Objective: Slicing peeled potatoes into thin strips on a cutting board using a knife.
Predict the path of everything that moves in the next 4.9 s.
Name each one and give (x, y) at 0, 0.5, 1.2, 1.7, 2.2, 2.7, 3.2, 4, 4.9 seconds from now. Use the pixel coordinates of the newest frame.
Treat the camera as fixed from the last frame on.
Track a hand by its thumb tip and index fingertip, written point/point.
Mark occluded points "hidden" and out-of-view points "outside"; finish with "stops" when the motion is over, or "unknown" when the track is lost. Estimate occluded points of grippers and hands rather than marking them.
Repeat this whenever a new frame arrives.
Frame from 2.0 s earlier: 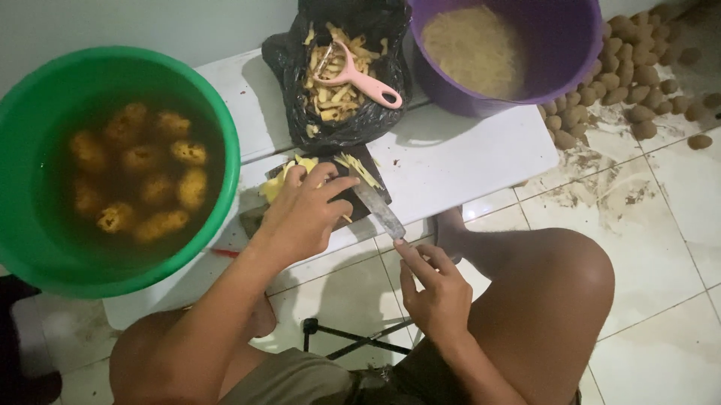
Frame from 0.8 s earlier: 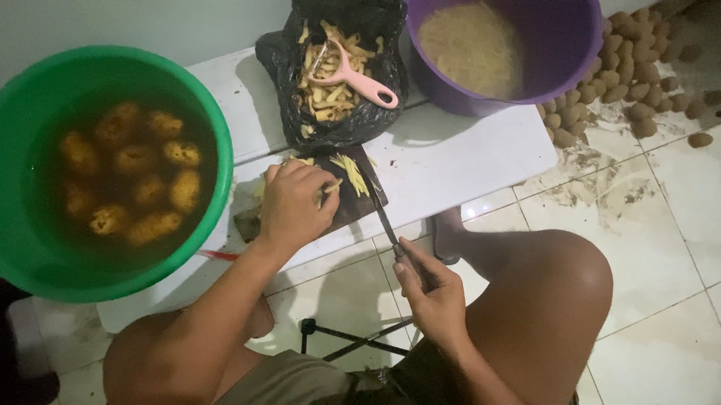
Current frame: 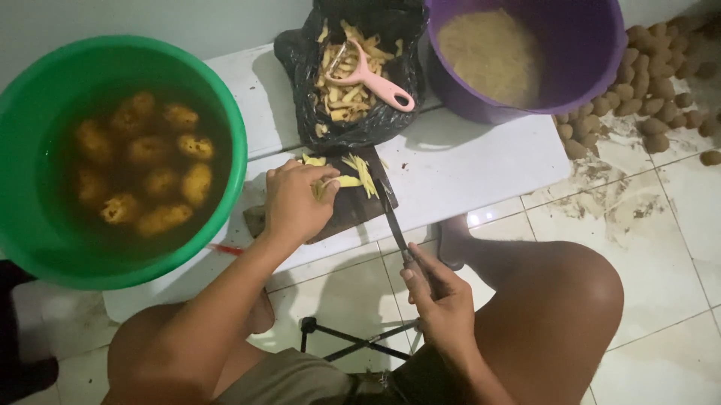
kitchen knife: (398, 234) (398, 233) (395, 229) (395, 233) (392, 232) (379, 235) stops
peeled potato slice: (342, 181) (343, 202) (350, 199) (355, 203) (349, 195) (349, 193) (353, 202) (350, 201) (351, 196)
left hand: (336, 183)/(339, 177) (330, 189)/(349, 197) (342, 182)/(351, 179) (348, 196)/(348, 196) (353, 211)/(345, 201) (343, 197)/(342, 202) (342, 197)/(346, 205) (338, 201)/(345, 203) (334, 200)/(345, 203)
right hand: (407, 272)/(412, 245) (406, 274)/(412, 245) (406, 273)/(411, 245) (406, 275)/(410, 248) (401, 269)/(403, 243) (391, 271)/(388, 247) (390, 272)/(388, 246) (388, 272)/(385, 246) (391, 277)/(388, 252)

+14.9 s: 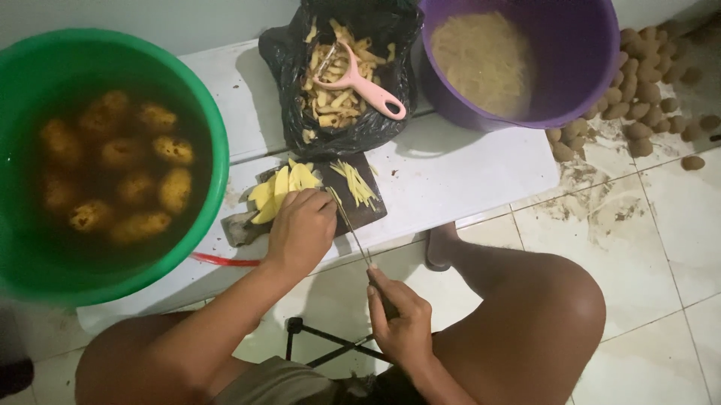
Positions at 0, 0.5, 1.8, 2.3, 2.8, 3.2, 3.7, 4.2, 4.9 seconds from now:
kitchen knife: (362, 251) (359, 246) (368, 246) (379, 237) (377, 241) (384, 239) stops
left hand: (328, 211)/(331, 216) (329, 210)/(329, 219) (328, 210)/(328, 220) (340, 219)/(328, 204) (310, 217)/(319, 188) (315, 228)/(337, 195) (327, 232)/(346, 187) (329, 233)/(345, 201) (341, 234)/(355, 172)
right hand: (373, 292)/(372, 268) (370, 289)/(370, 261) (380, 288)/(381, 265) (391, 283)/(392, 255) (397, 276)/(385, 257) (404, 277)/(390, 258) (402, 278)/(392, 259) (402, 278)/(392, 258) (403, 278)/(399, 253)

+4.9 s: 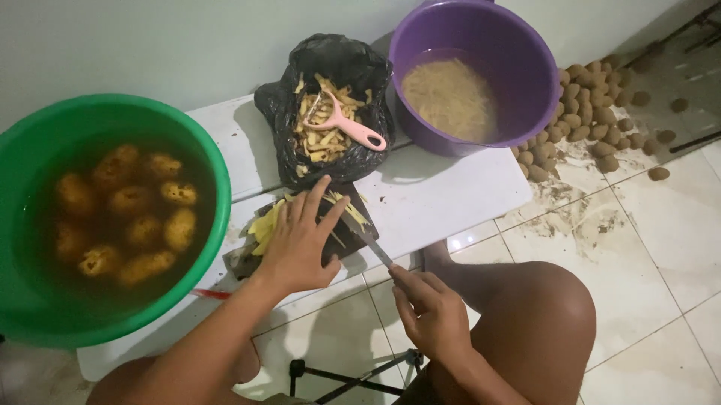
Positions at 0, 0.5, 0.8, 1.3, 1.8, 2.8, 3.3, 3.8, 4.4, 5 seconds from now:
kitchen knife: (382, 255) (388, 252) (389, 252) (391, 252) (380, 251) (380, 250) (381, 250) (380, 251) (386, 249) (368, 261)
left hand: (337, 257)/(346, 198) (344, 247)/(344, 215) (350, 255)/(350, 223) (351, 255)/(349, 219) (347, 249)/(346, 214) (355, 245)/(363, 224) (349, 250)/(351, 214) (350, 251)/(358, 218) (350, 244)/(344, 205) (325, 241)/(313, 245)
right hand: (399, 292)/(392, 268) (403, 279)/(398, 258) (405, 278)/(399, 256) (410, 279)/(401, 254) (395, 273)/(387, 252) (393, 276)/(389, 254) (394, 277)/(391, 255) (392, 277)/(388, 256) (397, 276)/(394, 253) (389, 290)/(383, 272)

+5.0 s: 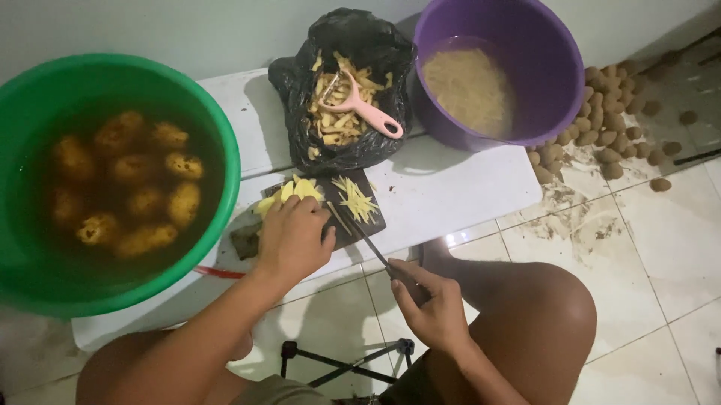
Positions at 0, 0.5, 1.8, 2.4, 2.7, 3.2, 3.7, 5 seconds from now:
left hand: (332, 227)/(319, 230) (322, 221)/(318, 238) (334, 219)/(334, 219) (336, 220)/(334, 218) (334, 219)/(330, 225) (334, 220)/(330, 223) (335, 220)/(332, 221) (333, 215)/(324, 233)
right hand: (396, 282)/(390, 264) (389, 283)/(386, 261) (384, 286)/(381, 262) (382, 286)/(379, 264) (383, 286)/(380, 261) (383, 287)/(379, 261) (382, 286)/(378, 259) (381, 299)/(379, 273)

